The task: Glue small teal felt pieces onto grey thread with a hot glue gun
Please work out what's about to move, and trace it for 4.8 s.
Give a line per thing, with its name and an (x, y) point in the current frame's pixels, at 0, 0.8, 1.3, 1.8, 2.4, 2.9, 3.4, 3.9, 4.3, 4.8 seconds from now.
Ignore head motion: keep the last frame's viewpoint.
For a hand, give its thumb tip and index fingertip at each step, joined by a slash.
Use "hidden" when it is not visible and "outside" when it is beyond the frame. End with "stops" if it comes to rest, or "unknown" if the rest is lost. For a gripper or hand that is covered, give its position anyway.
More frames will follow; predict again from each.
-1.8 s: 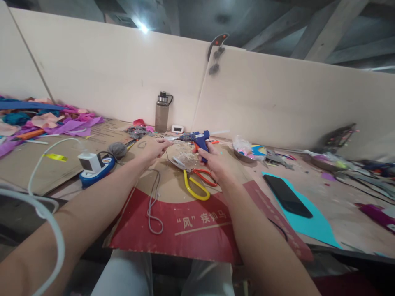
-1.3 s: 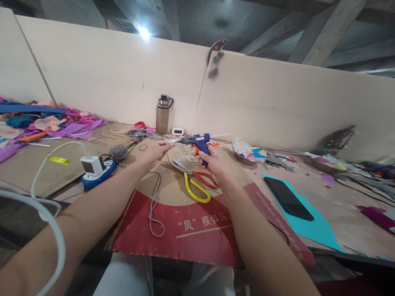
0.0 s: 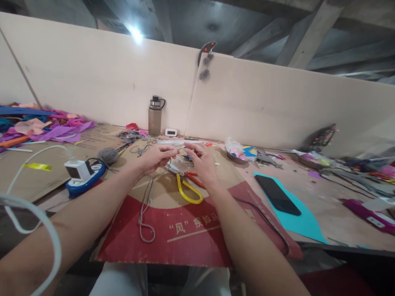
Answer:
small teal felt piece: hidden hidden hidden (167, 155) (168, 152) (178, 153) (177, 150) (179, 151) (173, 142) (175, 147)
left hand: (179, 151)/(177, 156) (182, 157)/(176, 164) (176, 148)/(176, 152) (175, 149)/(179, 151) (169, 138)/(178, 143) (181, 153)/(181, 154) (179, 154)/(176, 153) (179, 155)/(178, 153) (176, 147)/(171, 141) (177, 150)/(172, 148)
right hand: (187, 149)/(184, 144) (188, 147)/(190, 160) (189, 147)/(187, 148) (188, 147)/(188, 150) (175, 157)/(176, 153) (181, 154)/(180, 156) (182, 154)/(183, 152) (181, 153)/(183, 151) (181, 153)/(184, 150) (178, 153)/(181, 152)

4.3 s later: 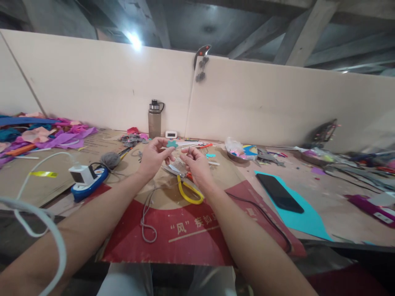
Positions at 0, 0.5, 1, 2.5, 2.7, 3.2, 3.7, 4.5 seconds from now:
small teal felt piece: (172, 145) (174, 149) (177, 151) (174, 154) (175, 154) (180, 157) (171, 150) (163, 142)
length of grey thread: (146, 207) (147, 207) (147, 207) (148, 206) (149, 206) (151, 207) (152, 204) (155, 200)
left hand: (175, 149)/(170, 143) (176, 152)/(172, 150) (173, 152)/(175, 153) (179, 156)/(178, 155) (180, 158)/(179, 156) (184, 158)/(182, 158) (173, 150)/(170, 150) (163, 140)/(163, 141)
right hand: (180, 155)/(183, 152) (178, 155)/(180, 154) (180, 155)/(183, 150) (185, 155)/(180, 153) (185, 155)/(180, 154) (187, 155)/(182, 157) (180, 159)/(175, 160) unknown

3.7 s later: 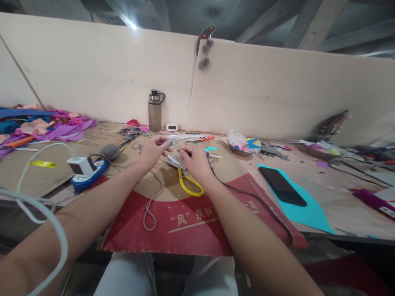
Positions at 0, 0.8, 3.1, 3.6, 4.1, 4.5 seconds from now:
blue hot glue gun: (207, 155) hidden (191, 137) (191, 137) (199, 138) (194, 153)
small teal felt piece: (170, 142) (163, 133) (163, 137) (164, 137) (165, 137) (171, 140)
left hand: (173, 142)/(170, 142) (162, 132)/(162, 133) (164, 134)/(163, 135) (163, 134)/(163, 135) (164, 134)/(164, 135) (171, 142)/(171, 140)

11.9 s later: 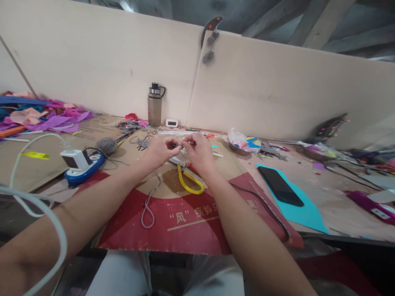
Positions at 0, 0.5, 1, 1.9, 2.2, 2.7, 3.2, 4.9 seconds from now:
blue hot glue gun: hidden hidden hidden hidden hidden hidden (208, 153) (200, 131)
small teal felt piece: (181, 147) (177, 143) (178, 142) (181, 146) (179, 148) (178, 148) (175, 141) (163, 130)
left hand: (180, 147)/(182, 148) (176, 143)/(177, 143) (179, 141)/(177, 142) (182, 147)/(184, 146) (181, 147)/(182, 147) (181, 146)/(180, 148) (175, 139)/(174, 140) (161, 126)/(158, 132)
right hand: (185, 142)/(185, 144) (184, 143)/(185, 145) (183, 141)/(183, 144) (187, 145)/(185, 146) (184, 146)/(183, 147) (184, 145)/(182, 146) (180, 142)/(181, 146) (199, 139)/(198, 137)

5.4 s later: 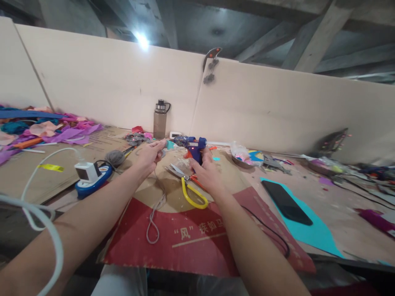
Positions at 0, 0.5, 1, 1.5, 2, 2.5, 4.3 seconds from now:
blue hot glue gun: (196, 148) (194, 148) (193, 147) (193, 148) (192, 148) (193, 148) (210, 168)
small teal felt piece: (170, 145) (171, 147) (171, 146) (171, 147) (171, 146) (171, 147) (178, 153)
left hand: (167, 142)/(165, 145) (169, 142)/(167, 146) (170, 142)/(167, 146) (170, 142)/(168, 146) (170, 142)/(167, 146) (170, 142)/(167, 146) (175, 151)/(177, 150)
right hand: (192, 158)/(192, 152) (191, 159)/(190, 150) (190, 159)/(190, 151) (190, 160)/(189, 151) (191, 160)/(190, 152) (190, 160)/(189, 152) (181, 152)/(187, 151)

